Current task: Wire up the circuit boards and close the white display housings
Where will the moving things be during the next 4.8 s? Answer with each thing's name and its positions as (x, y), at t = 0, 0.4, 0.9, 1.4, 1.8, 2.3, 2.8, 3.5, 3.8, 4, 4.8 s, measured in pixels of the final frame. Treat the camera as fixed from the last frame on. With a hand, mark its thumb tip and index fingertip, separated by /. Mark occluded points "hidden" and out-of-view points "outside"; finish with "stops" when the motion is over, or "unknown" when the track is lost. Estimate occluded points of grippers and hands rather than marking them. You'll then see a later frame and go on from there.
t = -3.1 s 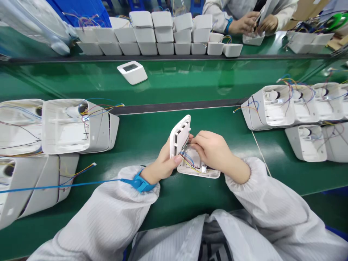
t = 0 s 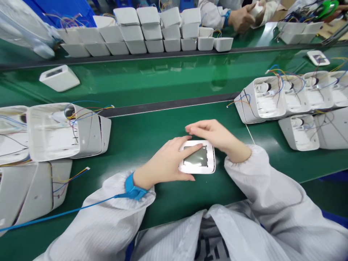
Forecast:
white display front panel with circuit board: (197, 157) (194, 154) (174, 149) (173, 154) (174, 156) (171, 157) (177, 155) (187, 143) (175, 125) (176, 125) (180, 143)
white housing base with wires: (198, 162) (197, 158) (181, 134) (182, 137) (184, 140) (182, 141) (182, 139) (182, 131) (176, 118) (176, 110) (178, 136)
left hand: (196, 181)/(202, 145) (195, 167)/(196, 136) (177, 141)/(179, 128) (181, 146)/(182, 132) (184, 150)/(184, 135) (183, 150)/(184, 134) (180, 146)/(183, 133) (173, 136)/(175, 130) unknown
right hand: (191, 129)/(187, 129) (190, 126)/(189, 120) (187, 133)/(187, 119) (190, 131)/(188, 120) (189, 135)/(189, 129) (190, 134)/(189, 129) (194, 128)/(189, 123) (188, 125)/(186, 122) (182, 136)/(179, 123) (183, 135)/(184, 120) (183, 142)/(179, 130)

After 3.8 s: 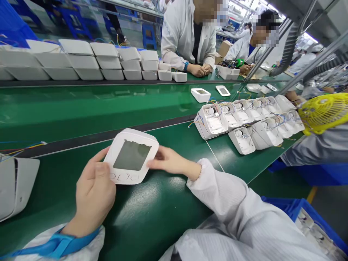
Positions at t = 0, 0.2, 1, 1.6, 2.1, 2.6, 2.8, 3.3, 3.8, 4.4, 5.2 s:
white display front panel with circuit board: (131, 157) (132, 156) (136, 175) (136, 169) (124, 147) outside stops
white housing base with wires: (132, 149) (131, 142) (132, 168) (132, 160) (132, 149) outside stops
white housing base with wires: (242, 140) (242, 140) (242, 140) (242, 140) (242, 140) (242, 140) (242, 140) (242, 140) (241, 144) (155, 205) (162, 189)
right hand: (143, 165)/(141, 150) (144, 163)/(145, 147) (143, 172)/(139, 159) (149, 163)/(146, 148) (167, 129)/(167, 139) (155, 138)/(151, 130) (154, 141)/(150, 137) (188, 159)/(183, 154) (227, 156)/(233, 148) (188, 181)/(176, 177) (178, 162)/(174, 163)

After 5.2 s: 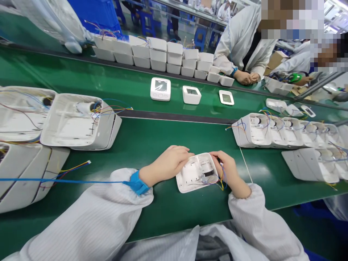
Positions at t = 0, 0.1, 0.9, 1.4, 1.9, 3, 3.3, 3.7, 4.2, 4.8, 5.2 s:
white housing base with wires: (197, 173) (196, 169) (191, 161) (200, 165) stops
white display front panel with circuit board: (226, 97) (226, 97) (217, 95) (208, 102) (185, 144) (190, 146) (192, 147) (197, 148) (198, 148) (195, 149) (195, 149)
left hand: (190, 160)/(195, 160) (189, 154)/(191, 155) (187, 152)/(190, 155) (189, 152)/(190, 152) (179, 147)/(187, 136) (183, 157)/(191, 145) (181, 159)/(192, 148) (188, 163)/(192, 150) (190, 162)/(194, 153) (188, 160)/(192, 153) (187, 161)/(192, 152)
right hand: (212, 156)/(208, 156) (213, 151)/(210, 148) (206, 102)/(211, 99) (217, 105)/(219, 103) (224, 144)/(213, 148) (199, 151)/(199, 153) (198, 146)/(199, 150) (194, 152)/(195, 156) stops

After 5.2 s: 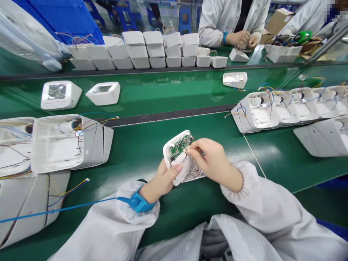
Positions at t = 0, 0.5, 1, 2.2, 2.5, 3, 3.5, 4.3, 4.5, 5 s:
white display front panel with circuit board: (178, 155) (178, 159) (180, 159) (170, 145) (168, 144) (167, 144) (168, 144) (173, 142) (175, 142) (172, 142)
left hand: (182, 163)/(188, 150) (178, 163)/(188, 149) (180, 162)/(188, 146) (178, 168)/(175, 136) (174, 166)/(173, 134) (172, 169)/(173, 137) (171, 166)/(176, 138) (178, 161)/(181, 136) (177, 162)/(180, 135) (176, 162)/(179, 138)
right hand: (188, 149)/(191, 155) (187, 151)/(183, 134) (187, 149)/(184, 136) (187, 148)/(190, 151) (181, 146)/(180, 144) (179, 144)/(178, 142) (181, 144)/(179, 146) (180, 144)/(183, 146) (179, 145)/(181, 146) (182, 159)/(177, 160)

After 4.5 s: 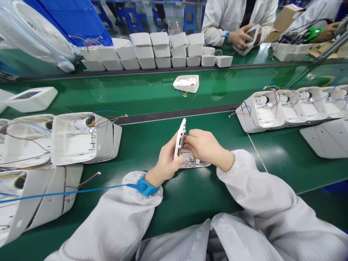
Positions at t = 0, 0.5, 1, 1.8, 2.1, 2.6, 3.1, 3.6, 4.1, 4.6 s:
white housing base with wires: (193, 158) (193, 158) (193, 158) (193, 158) (193, 158) (193, 158) (193, 158) (200, 159) (199, 152) (200, 149)
white display front panel with circuit board: (180, 140) (177, 139) (187, 144) (194, 153) (196, 154) (194, 155) (194, 153) (199, 155) (195, 149) (187, 147)
white housing base with wires: (186, 83) (186, 83) (186, 83) (186, 83) (186, 83) (148, 84) (149, 126) stops
left hand: (183, 158)/(185, 133) (181, 158)/(184, 136) (195, 163)/(185, 129) (194, 178)/(199, 142) (195, 172)/(198, 141) (195, 175)/(192, 141) (197, 176)/(192, 139) (201, 173)/(194, 143) (200, 171)/(190, 138) (194, 168)/(186, 136)
right hand: (184, 143)/(186, 144) (187, 156)/(182, 156) (190, 145)/(189, 147) (187, 131)/(184, 132) (182, 120)/(180, 124) (156, 96)/(155, 90) (176, 125)/(173, 117) (212, 138)/(193, 131) (202, 171)/(197, 125) (202, 171)/(196, 131)

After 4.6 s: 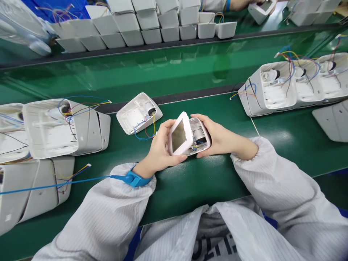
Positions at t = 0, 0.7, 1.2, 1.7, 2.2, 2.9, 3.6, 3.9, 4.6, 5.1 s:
white housing base with wires: (196, 137) (196, 153) (196, 153) (201, 155) (201, 155) (201, 155) (201, 155) (198, 149) (191, 133) (196, 139)
white display front panel with circuit board: (180, 135) (184, 138) (183, 137) (186, 140) (185, 139) (194, 145) (202, 150) (198, 145) (195, 147) (200, 152)
left hand: (187, 158)/(179, 123) (187, 164)/(185, 126) (186, 163)/(185, 125) (187, 168)/(187, 126) (189, 167)/(188, 126) (197, 169)/(194, 129) (204, 178)/(202, 131) (201, 158)/(195, 125) (185, 140)/(188, 139) (192, 148)/(193, 141)
right hand: (198, 160)/(190, 116) (193, 147)/(190, 149) (194, 148)/(192, 151) (199, 146)/(195, 148) (199, 139)/(197, 145) (198, 138)/(197, 140) (189, 131)/(188, 125) (193, 124)/(193, 115) (195, 127)/(192, 118) (196, 129)/(198, 130)

